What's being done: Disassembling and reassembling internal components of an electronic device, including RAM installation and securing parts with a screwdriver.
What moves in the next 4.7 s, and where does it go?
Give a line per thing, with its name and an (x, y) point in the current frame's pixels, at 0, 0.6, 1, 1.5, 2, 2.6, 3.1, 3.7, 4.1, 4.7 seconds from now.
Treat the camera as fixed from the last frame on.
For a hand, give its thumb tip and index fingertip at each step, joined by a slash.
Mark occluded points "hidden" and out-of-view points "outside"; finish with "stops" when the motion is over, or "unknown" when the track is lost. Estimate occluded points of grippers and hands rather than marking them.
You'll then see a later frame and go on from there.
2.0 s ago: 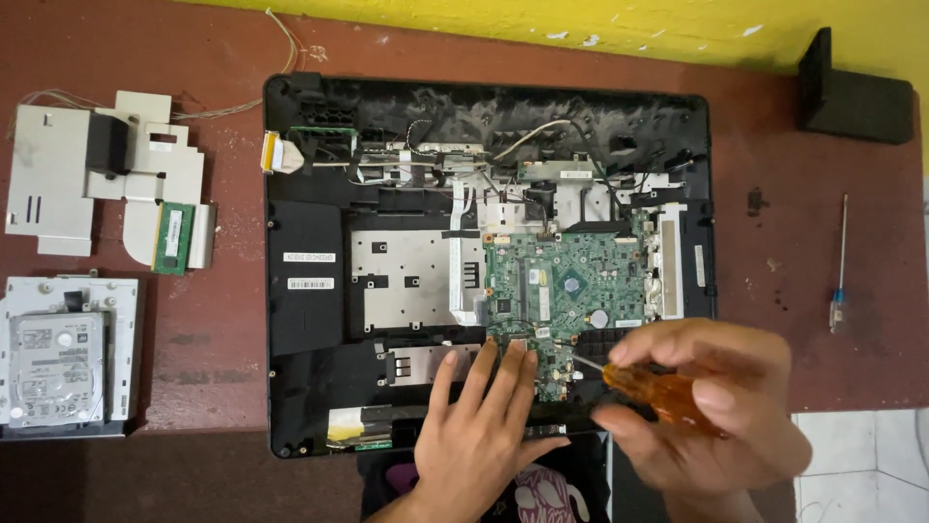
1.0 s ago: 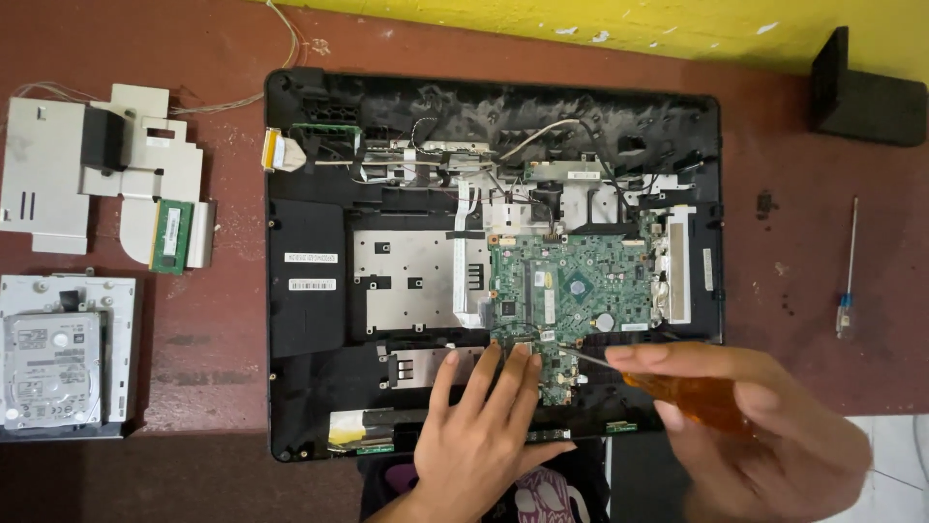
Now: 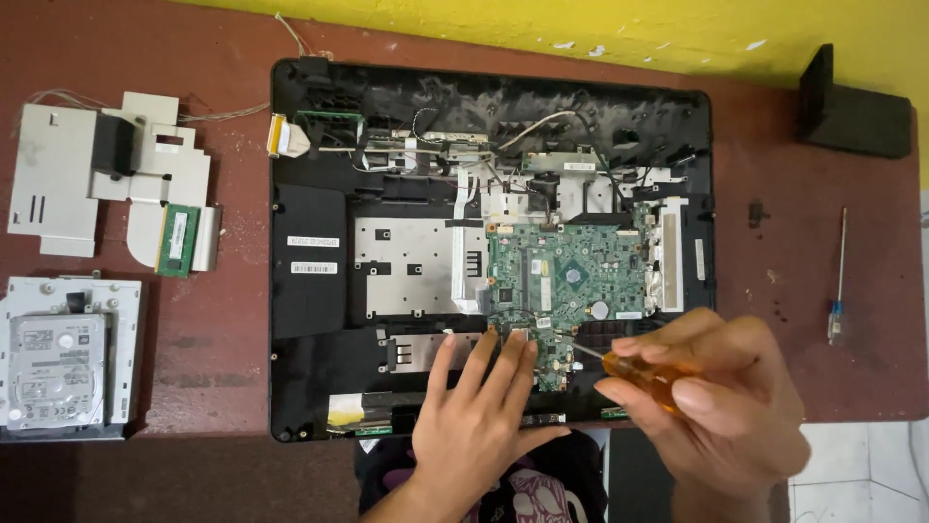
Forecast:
orange-handled screwdriver: (646, 376) (647, 371) (649, 364) (649, 373) (644, 378) (641, 367) (652, 377) (645, 348) (649, 374) (630, 367)
right hand: (603, 387)/(672, 371) (605, 378)/(685, 365) (643, 384)/(714, 351) (653, 396)/(706, 385) (605, 386)/(720, 377) (625, 375)/(707, 381) (645, 392)/(741, 380) (653, 371)/(722, 356) (632, 382)/(743, 391) (636, 380)/(668, 374)

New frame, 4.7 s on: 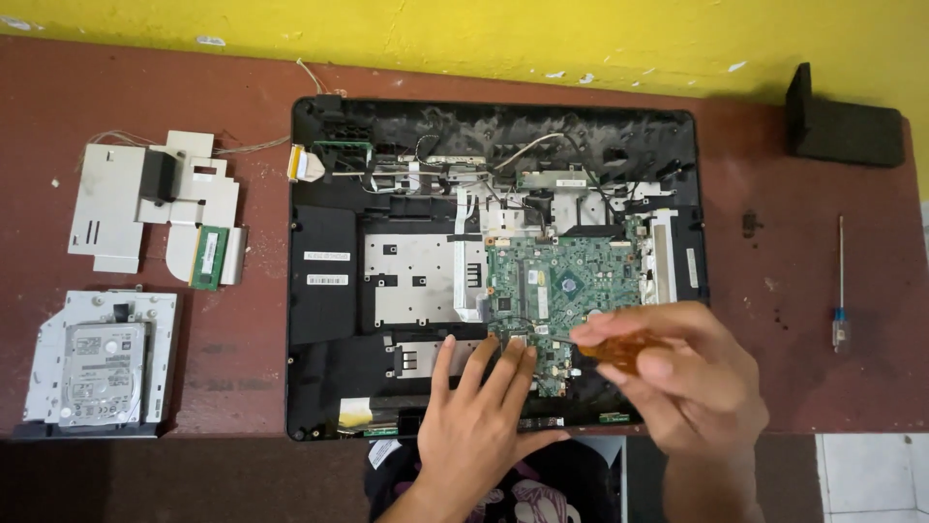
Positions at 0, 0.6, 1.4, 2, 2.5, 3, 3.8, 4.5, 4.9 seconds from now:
orange-handled screwdriver: (610, 350) (618, 340) (635, 345) (621, 342) (606, 343) (597, 332) outside (821, 338) (821, 330)
right hand: (620, 365)/(639, 351) (616, 358)/(680, 313) (599, 345)/(640, 321) (600, 351)/(658, 319) (614, 360)/(638, 324) (572, 351)/(634, 298) outside (821, 362)/(866, 364) (832, 369)/(905, 375)

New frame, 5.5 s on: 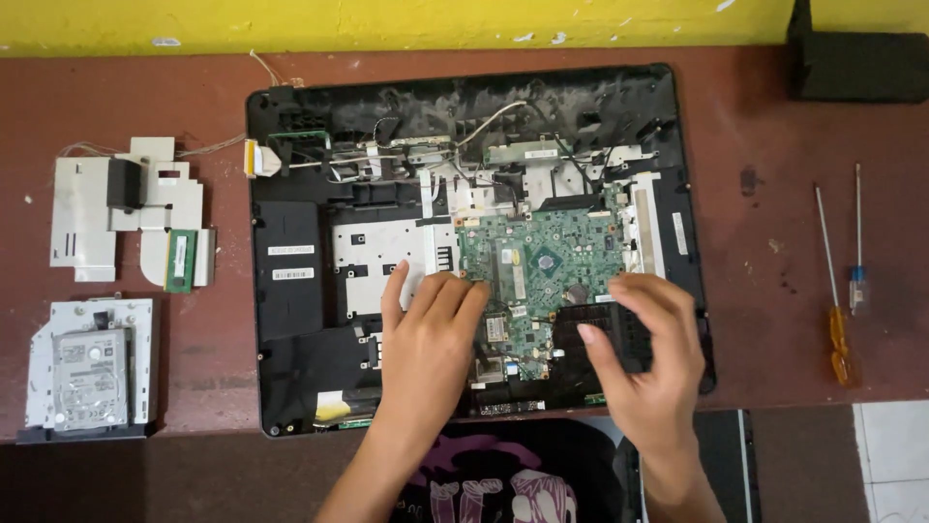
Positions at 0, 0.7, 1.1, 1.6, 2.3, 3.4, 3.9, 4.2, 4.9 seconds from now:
left hand: (455, 303)/(480, 297) (464, 309)/(484, 307) stops
right hand: (587, 325)/(613, 289) (548, 339)/(525, 320) (542, 347)/(512, 325) (544, 347)/(509, 320) (545, 348)/(509, 323) (543, 346)/(507, 325) (544, 349)/(510, 328) (553, 346)/(516, 320) (543, 347)/(508, 323)

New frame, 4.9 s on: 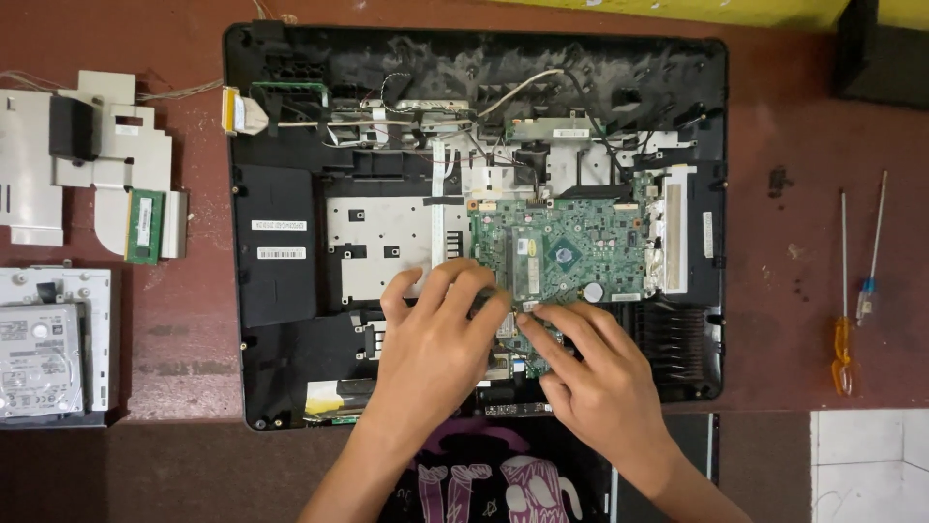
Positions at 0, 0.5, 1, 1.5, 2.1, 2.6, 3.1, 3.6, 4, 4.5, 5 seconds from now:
left hand: (482, 297)/(499, 303) (496, 301)/(501, 308) (488, 301)/(492, 314) (463, 315)/(492, 305) (447, 314)/(477, 306) (442, 359)/(467, 348) (456, 356)/(472, 347) (461, 358)/(478, 346) (461, 361)/(481, 348) (483, 367)/(494, 351) (496, 366)/(504, 342)
right hand: (560, 347)/(524, 319) (559, 343)/(522, 316) (557, 351)/(526, 318) (747, 356)/(742, 329) (618, 375)/(613, 351) (524, 368)/(532, 354) (534, 366)/(541, 360) (522, 358)/(523, 349) (526, 361)/(529, 352) (535, 358)/(538, 352) (533, 353)/(539, 354)

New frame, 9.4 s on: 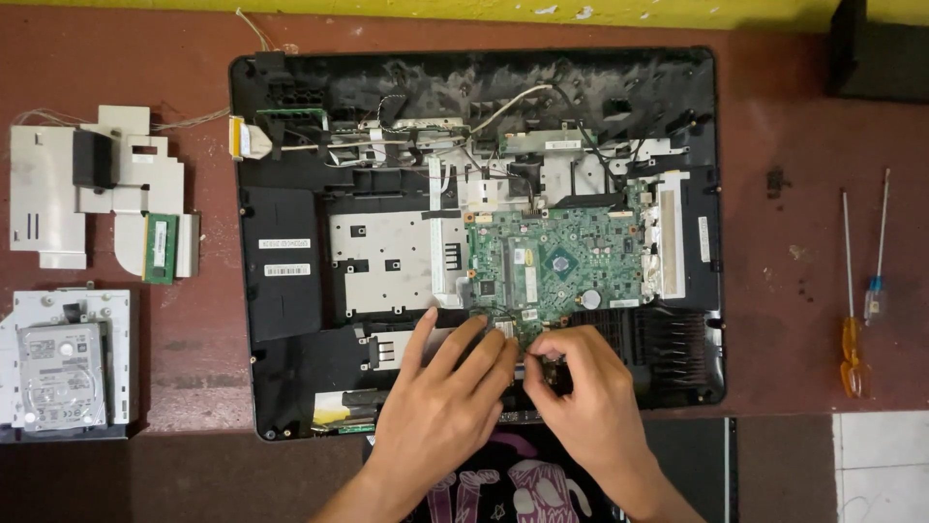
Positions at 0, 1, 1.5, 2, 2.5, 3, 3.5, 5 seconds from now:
left hand: (500, 380)/(512, 347) (488, 380)/(510, 346) (489, 381)/(509, 340) (490, 378)/(511, 325) (491, 382)/(509, 332) (490, 376)/(508, 330) (481, 368)/(489, 314) (472, 362)/(478, 309)
right hand: (532, 359)/(537, 353) (531, 362)/(537, 349) (534, 360)/(539, 344) (529, 362)/(536, 344) (529, 362)/(537, 340) (529, 360)/(539, 338) (532, 359)/(543, 344) (528, 357)/(514, 316)

